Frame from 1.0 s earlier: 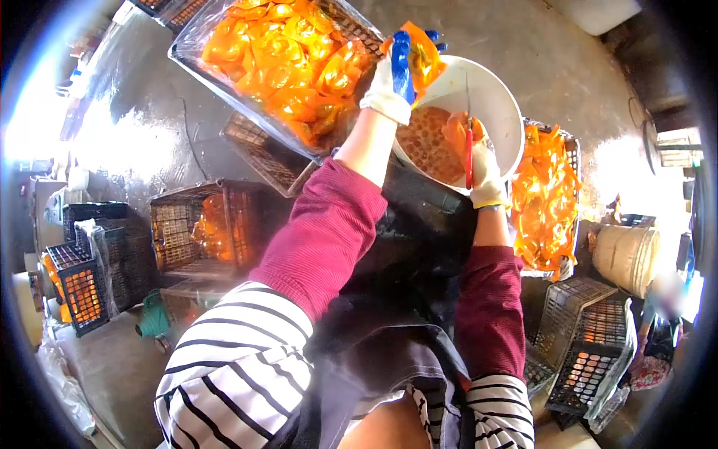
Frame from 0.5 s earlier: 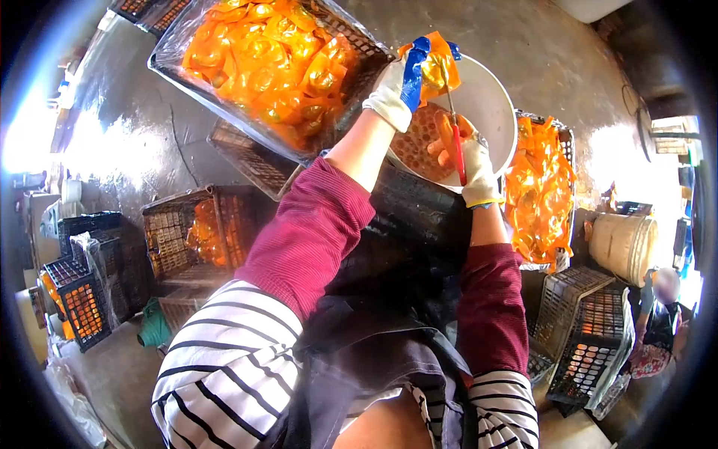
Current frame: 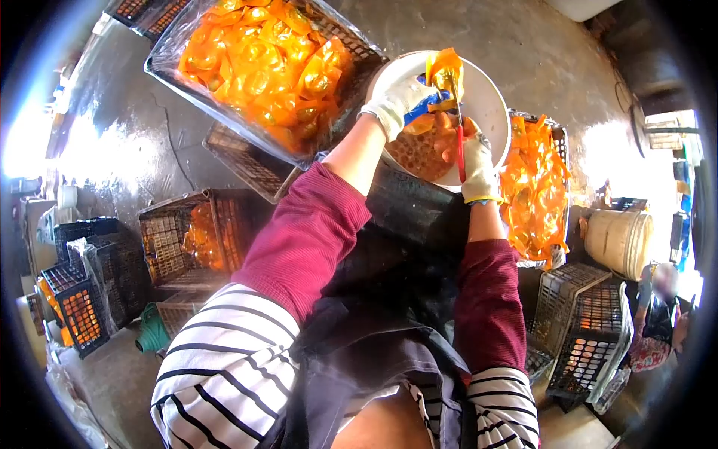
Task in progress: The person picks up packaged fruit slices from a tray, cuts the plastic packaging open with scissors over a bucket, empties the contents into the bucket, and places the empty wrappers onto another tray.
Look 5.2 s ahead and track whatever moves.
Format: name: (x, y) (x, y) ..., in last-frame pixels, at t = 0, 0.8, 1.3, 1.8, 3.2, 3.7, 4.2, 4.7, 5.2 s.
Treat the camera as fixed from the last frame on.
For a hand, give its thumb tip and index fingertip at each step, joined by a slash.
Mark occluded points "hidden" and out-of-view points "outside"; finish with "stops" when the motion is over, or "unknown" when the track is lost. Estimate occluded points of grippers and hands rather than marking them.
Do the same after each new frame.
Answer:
left hand: (445, 89)/(443, 87) (428, 87)/(421, 90) (431, 86)/(430, 83) (440, 100)/(429, 86) (429, 63)/(430, 65) (425, 62)/(438, 66) (441, 90)/(440, 87) (441, 91)/(441, 88) (434, 86)/(429, 82)
right hand: (454, 124)/(448, 121) (445, 124)/(439, 122) (441, 120)/(438, 124) (451, 130)/(449, 126) (440, 131)/(433, 123) (446, 124)/(441, 126) stops

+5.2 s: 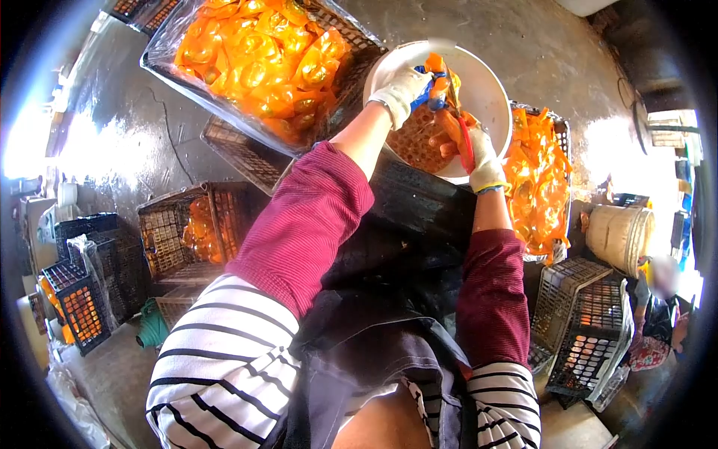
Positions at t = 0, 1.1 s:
red-handled scissors: (460, 119) (516, 154)
orange fruit packet: (440, 81) (529, 141)
left hand: (433, 76)/(429, 72) (304, 43)/(312, 42)
right hand: (446, 117)/(443, 117) (555, 149)/(542, 136)

